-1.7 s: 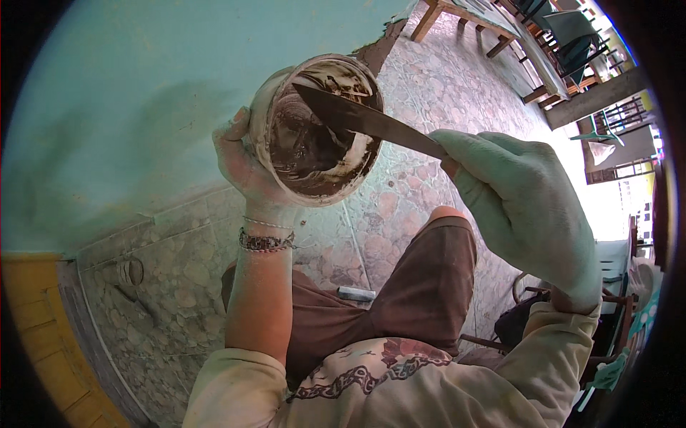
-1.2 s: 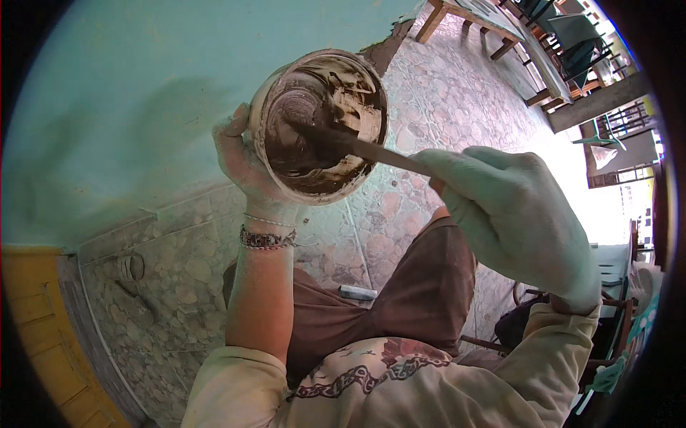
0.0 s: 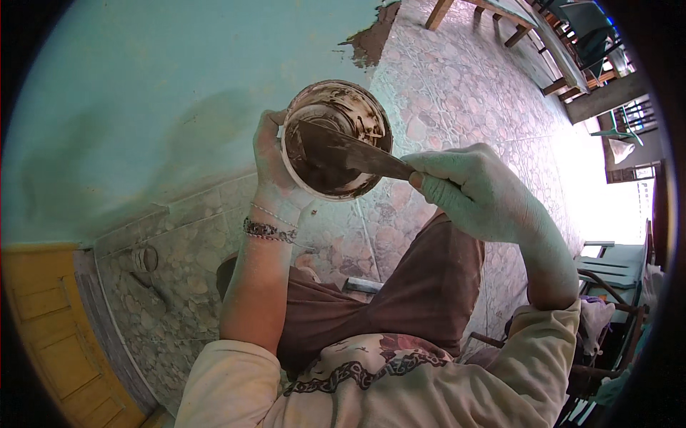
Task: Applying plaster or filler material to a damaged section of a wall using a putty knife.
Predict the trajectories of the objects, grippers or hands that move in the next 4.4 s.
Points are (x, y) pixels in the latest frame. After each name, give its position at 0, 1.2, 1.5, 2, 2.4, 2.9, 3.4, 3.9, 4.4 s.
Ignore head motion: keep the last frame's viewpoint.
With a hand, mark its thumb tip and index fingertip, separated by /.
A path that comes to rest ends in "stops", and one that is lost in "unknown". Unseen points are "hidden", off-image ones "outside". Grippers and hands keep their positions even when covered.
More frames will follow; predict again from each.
round plastic tub of brown filler: (336, 139) (333, 133) (332, 133) (322, 135) (321, 137) (316, 126) (315, 126) (321, 136) (319, 129)
putty knife with wooden handle: (391, 167) (440, 190) (440, 141) (439, 158) (449, 131) (437, 166) (430, 152) (401, 199) (387, 196)
left hand: (280, 111)/(312, 105) (276, 101)/(304, 94) (278, 102)/(306, 95) (258, 99)/(285, 91) (251, 101)/(275, 93) (247, 98)/(277, 87) (243, 97)/(277, 84) (268, 102)/(291, 99) (271, 98)/(296, 94)
right hand: (422, 182)/(405, 168) (484, 208)/(464, 189) (478, 161)/(463, 140) (468, 170)/(464, 157) (479, 155)/(476, 136) (465, 183)/(467, 185) (455, 169)/(454, 165) (424, 207)/(424, 219) (410, 204)/(407, 231)

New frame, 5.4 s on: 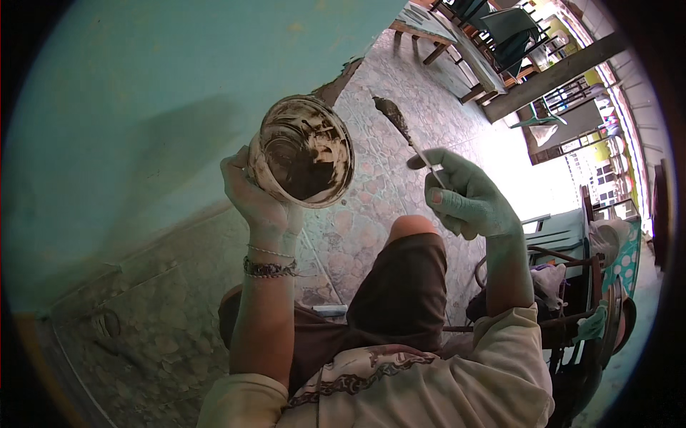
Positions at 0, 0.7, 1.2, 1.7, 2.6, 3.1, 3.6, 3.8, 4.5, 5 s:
round plastic tub of brown filler: (302, 151) (349, 147) (339, 168) (321, 197) (343, 171) (352, 166) stops
putty knife with wooden handle: (416, 148) (389, 83) (367, 56) (365, 55) (382, 49) (413, 40) (388, 58) (396, 48) (408, 30) (427, 4)
left hand: (234, 154)/(262, 135) (306, 139)/(333, 121) (292, 175)/(323, 146) (276, 203)/(299, 177) (292, 177)/(318, 152) (311, 171)/(336, 144) (305, 170)/(335, 145) (305, 170)/(335, 146) (313, 171)/(339, 146) (307, 169)/(335, 145)
right hand: (431, 190)/(413, 169) (408, 82)/(401, 76) (379, 57)/(376, 48) (377, 57)/(375, 48) (395, 49)/(402, 46) (426, 44)/(439, 46) (407, 51)/(424, 51) (408, 45)/(427, 43) (419, 29)/(436, 25) (441, 11)/(451, 7)

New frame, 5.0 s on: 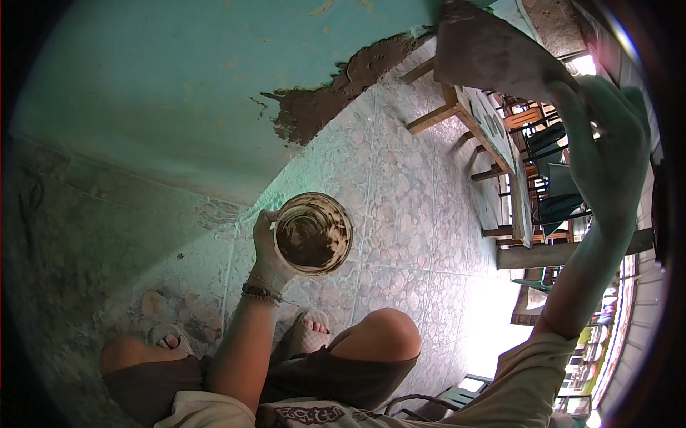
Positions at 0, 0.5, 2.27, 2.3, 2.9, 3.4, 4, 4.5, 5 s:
putty knife with wooden handle: (533, 71) (440, 87) (476, 66) (476, 68) (437, 77) (481, 119) (467, 84) (534, 24) (471, 89)
left hand: (262, 204)/(311, 200) (250, 208)/(296, 202) (263, 209)/(309, 205) (263, 209)/(309, 205) (260, 210)/(306, 207) (255, 210)/(299, 205) (261, 210)/(305, 205) (270, 215)/(313, 206) (271, 211)/(314, 205)
right hand: (549, 89)/(561, 95) (449, 96)/(473, 109) (490, 72)/(498, 81) (489, 77)/(495, 86) (442, 92)/(464, 114) (480, 127)/(491, 144) (493, 105)/(527, 117) (562, 47)/(571, 56) (499, 99)/(508, 106)

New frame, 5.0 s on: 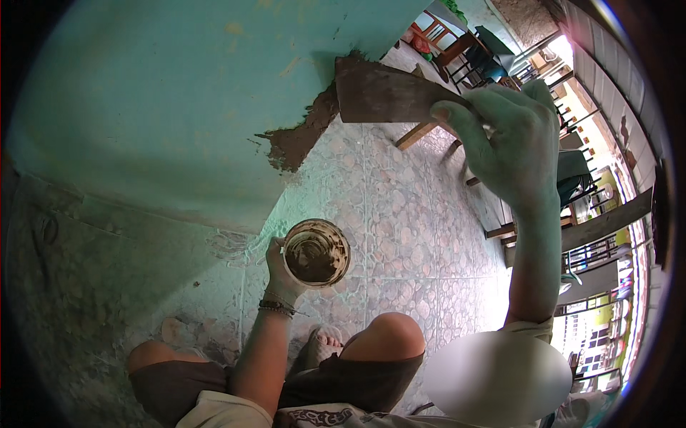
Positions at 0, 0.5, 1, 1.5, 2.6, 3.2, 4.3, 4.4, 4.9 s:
round plastic tub of brown filler: (315, 254) (313, 254) (279, 251) (260, 259) (219, 258) (272, 252) (246, 245) (247, 245) (257, 249)
putty knife with wooden handle: (429, 102) (500, 58) (368, 204) (357, 152) (363, 187) (410, 116) (351, 198) (351, 198) (328, 195)
left hand: (278, 235)/(316, 225) (275, 234)/(313, 228) (244, 235)/(275, 225) (230, 236)/(257, 228) (184, 245)/(209, 232) (235, 233)/(265, 224) (214, 229)/(242, 219) (213, 230)/(243, 220) (229, 227)/(262, 221)
right hand: (453, 105)/(465, 108) (508, 75)/(513, 70) (373, 220)/(365, 237) (354, 171)/(327, 167) (360, 196)/(343, 200) (424, 127)/(443, 140) (378, 174)/(350, 150) (378, 171)/(350, 150) (369, 160)/(334, 145)

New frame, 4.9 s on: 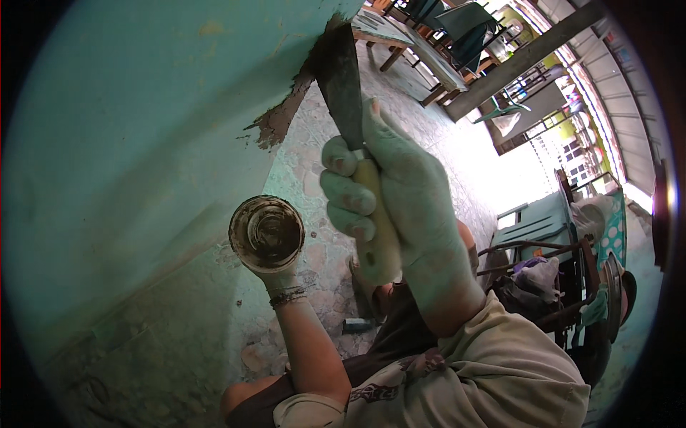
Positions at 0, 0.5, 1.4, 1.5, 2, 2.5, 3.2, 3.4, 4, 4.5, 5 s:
round plastic tub of brown filler: (267, 233) (262, 239) (250, 251) (250, 255) (246, 257) (243, 260) (231, 283) (249, 257) (231, 269) (240, 228) (174, 252)
putty knife with wooden handle: (356, 144) (234, 90) (282, 101) (270, 92) (195, 75) (349, 126) (254, 98) (214, 86) (366, 127) (350, 116) (375, 130)
right hand: (373, 103)/(334, 104) (247, 56)/(258, 68) (285, 67)/(270, 83) (265, 60)/(263, 79) (142, 79)/(236, 75) (373, 106)/(341, 81) (222, 102)/(261, 81) (159, 99)/(236, 79) (385, 130)/(357, 99) (361, 145)/(345, 105) (383, 154)/(359, 128)

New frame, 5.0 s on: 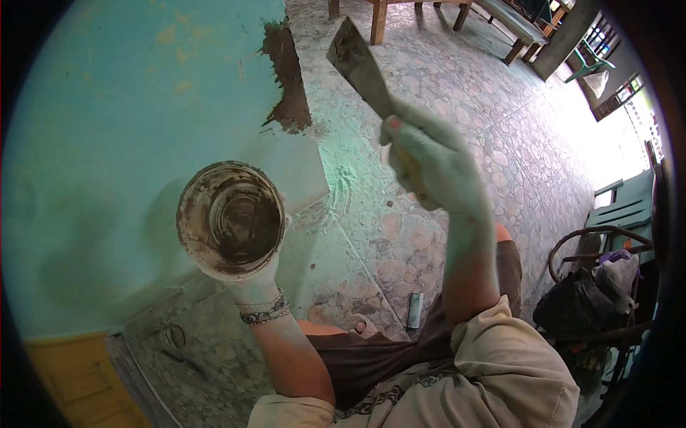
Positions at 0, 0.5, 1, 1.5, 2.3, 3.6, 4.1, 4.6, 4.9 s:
round plastic tub of brown filler: (232, 220) (195, 237) (133, 311) (231, 202) (193, 230) (197, 225) (155, 269) (163, 259) (201, 219)
putty knife with wooden handle: (381, 102) (287, 109) (224, 143) (343, 115) (295, 120) (313, 122) (261, 130) (248, 177) (340, 148)
left hand: (190, 225)/(222, 187) (224, 234)/(174, 196) (111, 311)/(126, 242) (203, 209)/(213, 183) (201, 233)/(183, 205) (156, 241)/(186, 191) (127, 274)/(150, 212) (132, 269)/(158, 205) (164, 230)/(191, 184)
right hand: (387, 124)/(369, 102) (259, 145)/(295, 102) (197, 189)/(244, 140) (350, 135)/(343, 113) (280, 166)/(303, 125) (312, 163)/(321, 123) (217, 168)/(271, 131) (230, 221)/(268, 178) (339, 185)/(347, 152)

